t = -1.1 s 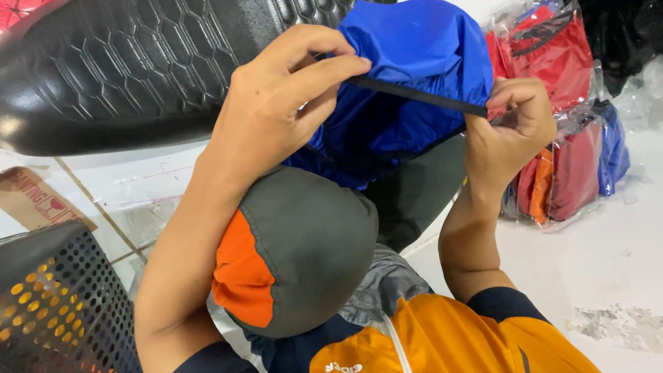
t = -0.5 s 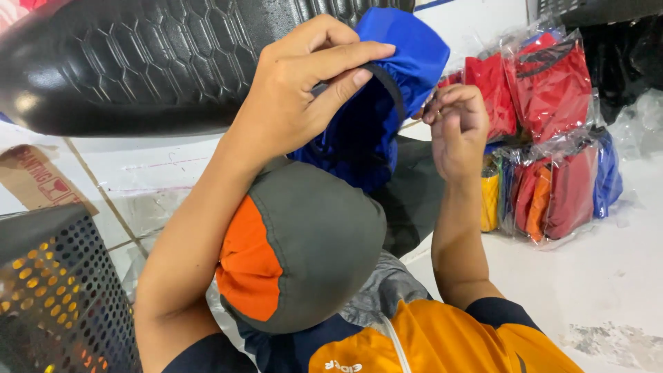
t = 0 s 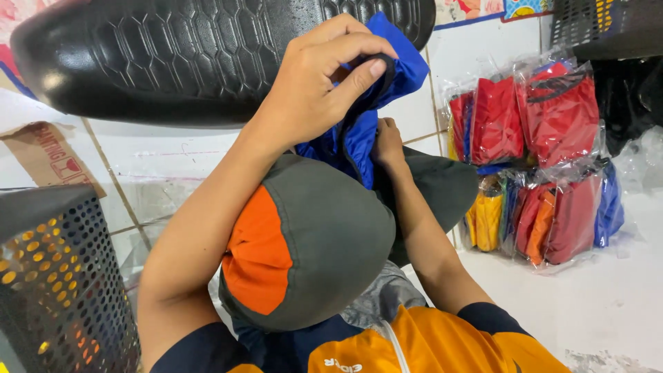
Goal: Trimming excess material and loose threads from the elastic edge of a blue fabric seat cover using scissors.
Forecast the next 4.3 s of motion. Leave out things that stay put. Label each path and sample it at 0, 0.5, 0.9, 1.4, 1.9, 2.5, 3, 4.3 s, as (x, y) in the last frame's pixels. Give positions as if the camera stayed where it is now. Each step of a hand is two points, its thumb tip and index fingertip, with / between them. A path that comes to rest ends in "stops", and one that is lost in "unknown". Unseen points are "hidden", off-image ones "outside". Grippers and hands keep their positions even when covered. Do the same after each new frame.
blue fabric seat cover: (363, 109) (366, 105) (357, 108) (360, 112) (352, 132) (353, 134) (353, 137) (348, 138)
black-handled scissors: hidden hidden (429, 112) (449, 155) (422, 134) (412, 130) (414, 126) (403, 134)
left hand: (379, 66)/(390, 59) (377, 61)/(381, 54) (374, 62)/(354, 66) (389, 89)/(372, 79) (380, 97)/(404, 81) (376, 103)/(386, 91) (378, 105)/(385, 94) (376, 106)/(388, 96)
right hand: (377, 133)/(375, 123) (377, 132)/(378, 131) (423, 126)/(431, 121) (420, 162)/(458, 141) (401, 154)/(445, 136) (399, 152)/(435, 134) (404, 148)/(434, 129) (397, 159)/(409, 138)

